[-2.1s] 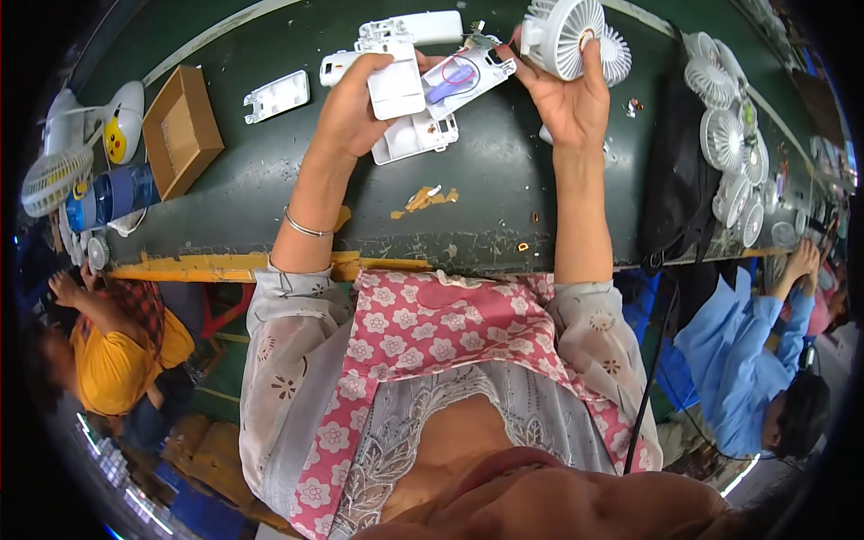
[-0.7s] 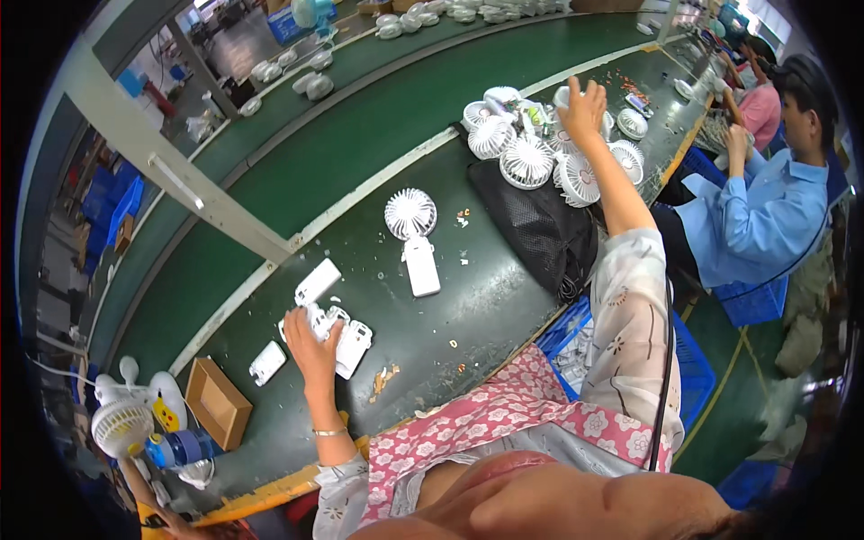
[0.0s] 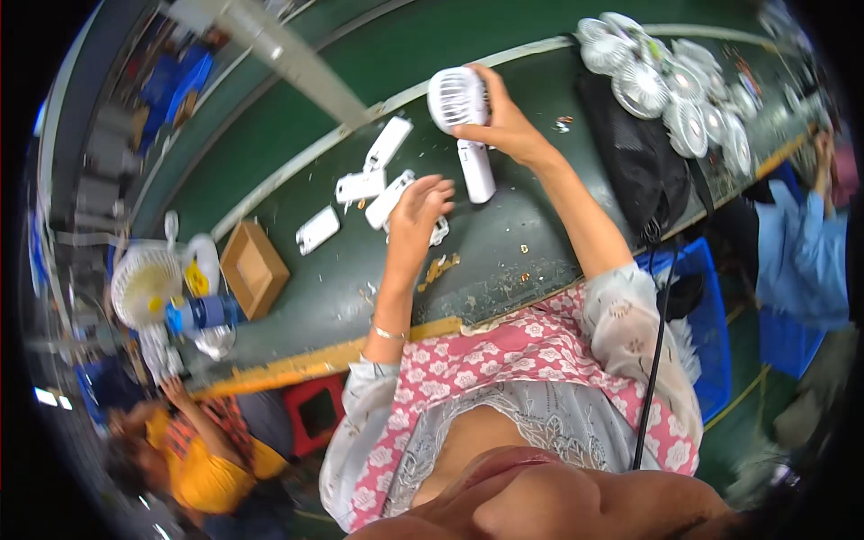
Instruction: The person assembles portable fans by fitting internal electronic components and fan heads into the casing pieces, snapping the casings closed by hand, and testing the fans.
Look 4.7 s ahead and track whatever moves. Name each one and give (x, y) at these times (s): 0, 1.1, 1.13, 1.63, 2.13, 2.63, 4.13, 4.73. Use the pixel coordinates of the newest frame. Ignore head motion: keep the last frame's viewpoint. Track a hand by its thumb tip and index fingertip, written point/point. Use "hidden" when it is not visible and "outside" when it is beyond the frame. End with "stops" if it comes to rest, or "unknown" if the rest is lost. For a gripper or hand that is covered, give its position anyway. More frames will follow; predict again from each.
white handheld fan: (462, 119) (456, 170) (457, 169) (491, 123) (708, 1) hidden hidden hidden
white fan casing piece: (435, 229) (435, 229) (435, 229) (435, 229) (435, 229) (333, 271) (318, 239) (318, 246)
stack of white fan casing pieces: (389, 200) (389, 200) (389, 200) (389, 200) (389, 200) (389, 200) (408, 188) (391, 158)
left hand: (437, 193)/(439, 181) (468, 220)/(464, 220) (464, 217)/(462, 216) (410, 193)/(438, 191) (366, 279)/(313, 254) (383, 286)/(325, 257) (337, 233)/(313, 218) (343, 251)/(311, 221)
right hand: (458, 129)/(471, 66) (469, 143)/(460, 137) (470, 142)/(461, 134) (518, 107)/(495, 100) outside/(739, 24) (634, 58)/(644, 34) (429, 196)/(418, 175) (408, 171)/(388, 141)

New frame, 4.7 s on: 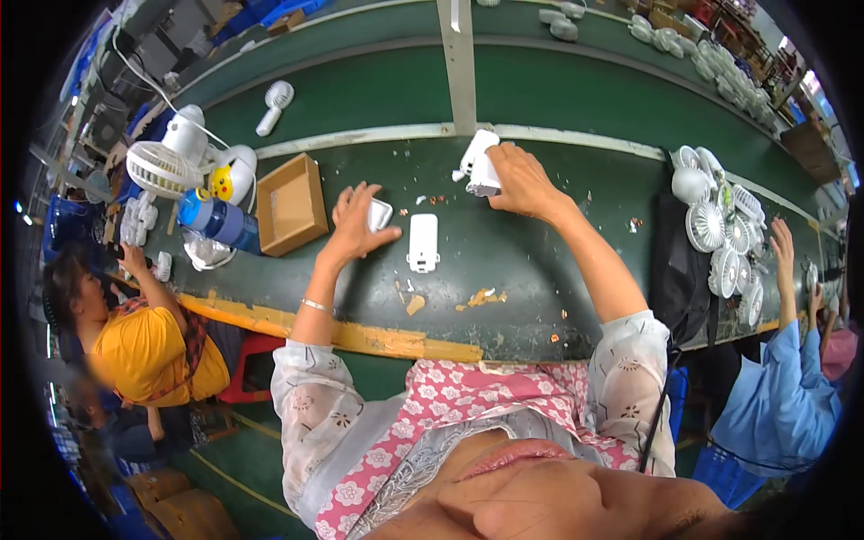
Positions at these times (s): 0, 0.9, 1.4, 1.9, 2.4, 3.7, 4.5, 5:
white handheld fan: (275, 104) (275, 104) (275, 104) (275, 104) (275, 104) (275, 104) (275, 104) (384, 69)
white fan casing piece: (378, 215) (389, 215) (414, 212) (430, 214) (440, 230) hidden hidden hidden
white fan casing piece: (377, 217) (402, 249) hidden hidden hidden hidden hidden hidden
white fan casing piece: (478, 148) (488, 177) hidden hidden hidden hidden hidden hidden
stack of white fan casing pieces: (486, 175) (501, 191) (450, 224) (468, 229) (474, 257) (625, 440) hidden hidden
left hand: (394, 235)/(377, 192) (401, 210)/(399, 232) (433, 208)/(441, 215) (451, 217)/(446, 218) (462, 234)/(442, 232) (618, 450)/(636, 419) (413, 150)/(401, 142) (400, 101)/(379, 97)
right hand: (495, 194)/(491, 159) (489, 205)/(500, 171) (451, 203)/(449, 205) (469, 215)/(480, 212) (483, 230)/(490, 230) (623, 458)/(616, 441) (538, 312)/(539, 304) (523, 279)/(523, 266)

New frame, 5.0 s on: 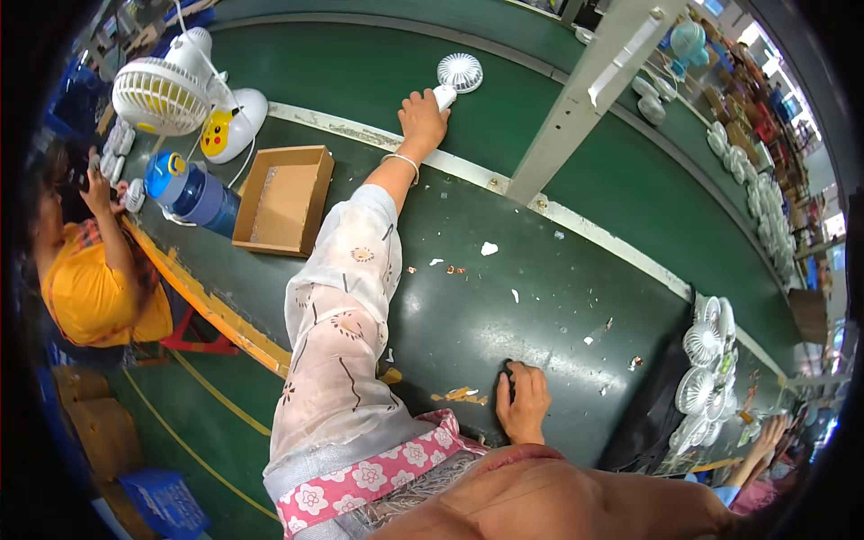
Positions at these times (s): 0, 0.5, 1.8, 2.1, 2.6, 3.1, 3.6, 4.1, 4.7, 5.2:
white handheld fan: (455, 80) (413, 137) (521, 318) (518, 321) (497, 330) (530, 319) (643, 342) (575, 326) (576, 354) (569, 367)
left hand: (450, 112)/(429, 97) (382, 172)/(424, 172) (522, 393)/(516, 390) (518, 396)/(509, 390) (508, 403)/(508, 401) (515, 384)/(511, 364) (470, 291)/(466, 276) (477, 292)/(470, 273) stops
right hand: (505, 377)/(512, 366) (503, 367)/(511, 354) (591, 343)/(570, 307) (589, 347)/(563, 307) (555, 346)/(531, 315) (572, 354)/(577, 311) (623, 390)/(661, 360) (579, 355)/(616, 334) (585, 381)/(622, 365) (583, 394)/(619, 371)

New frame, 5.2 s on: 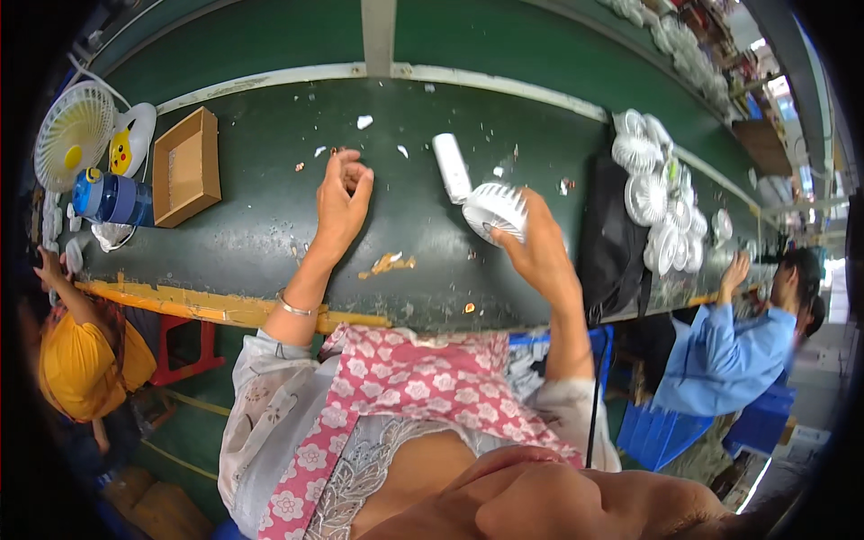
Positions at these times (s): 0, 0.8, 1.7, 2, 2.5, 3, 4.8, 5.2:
white handheld fan: (482, 200) (471, 213) (457, 252) (472, 221) (500, 201) (475, 204) (720, 199) hidden
left hand: (367, 173)/(357, 157) (393, 196)/(394, 149) (393, 192)/(398, 215) (377, 172)/(391, 190) (379, 184)/(377, 176) stops
right hand: (508, 221)/(535, 184) (514, 232)/(487, 218) (479, 289)/(488, 247) (502, 247)/(521, 216) (503, 241)/(549, 199) (490, 245)/(512, 194) (714, 185)/(720, 192) (532, 195)/(525, 147)

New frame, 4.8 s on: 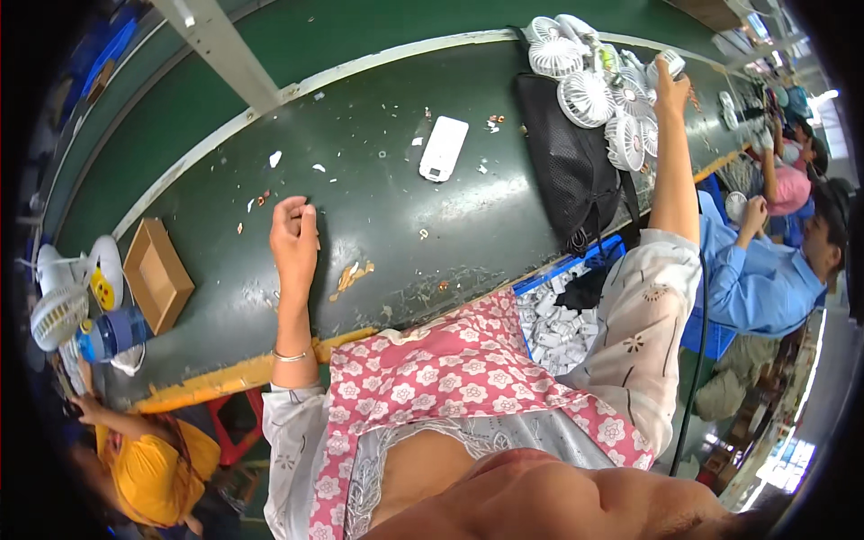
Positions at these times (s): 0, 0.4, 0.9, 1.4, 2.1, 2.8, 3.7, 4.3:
white fan casing piece: (443, 148) (443, 148) (339, 210) (329, 232) (332, 234) (334, 235) (539, 307) hidden
left hand: (308, 210)/(302, 202) (306, 208)/(302, 202) (309, 217)/(327, 197) (278, 211)/(315, 228) (279, 209)/(322, 236) (283, 209)/(322, 235) (318, 219)/(322, 236) (320, 212)/(322, 229)
right hand: (654, 54)/(664, 59) (461, 146)/(429, 105) (376, 205)/(354, 175) (339, 262)/(339, 214) (340, 262)/(338, 216) (343, 263)/(341, 216) (539, 327)/(540, 311) (540, 351)/(562, 337)

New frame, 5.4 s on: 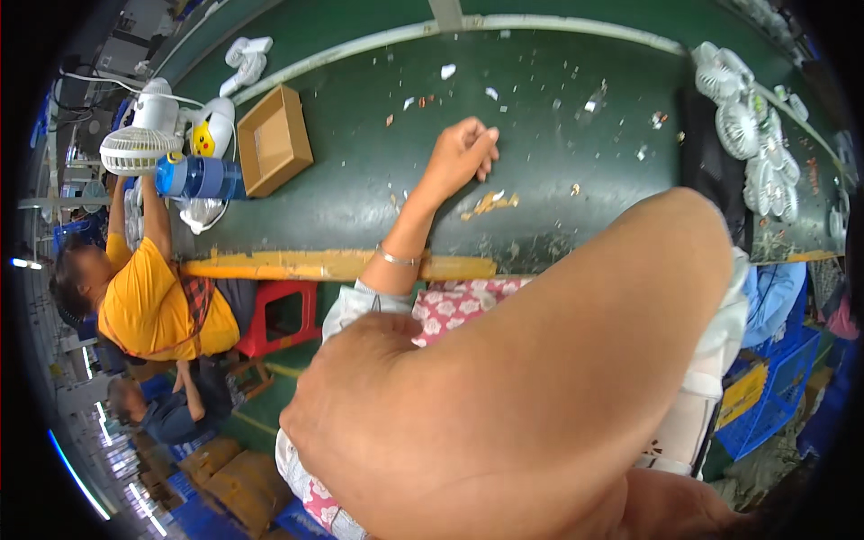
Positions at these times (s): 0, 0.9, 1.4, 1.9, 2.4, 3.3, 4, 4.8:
white handheld fan: (246, 73) (246, 73) (246, 73) (246, 73) (246, 73) (322, 21) (590, 46) (656, 119)
left hand: (498, 135)/(490, 149) (484, 135)/(478, 148) (482, 140)/(478, 154) (430, 112)/(410, 104) (551, 101)/(532, 60) (355, 39)/(316, 18) (516, 113)/(498, 47) (541, 173)/(542, 195)
right hand: (363, 376)/(336, 346) (519, 459)/(528, 430) (776, 473)/(800, 399) (539, 217)/(545, 178) (497, 227)/(493, 177) (506, 184)/(502, 155) (503, 107)/(520, 59) (600, 121)/(580, 92)

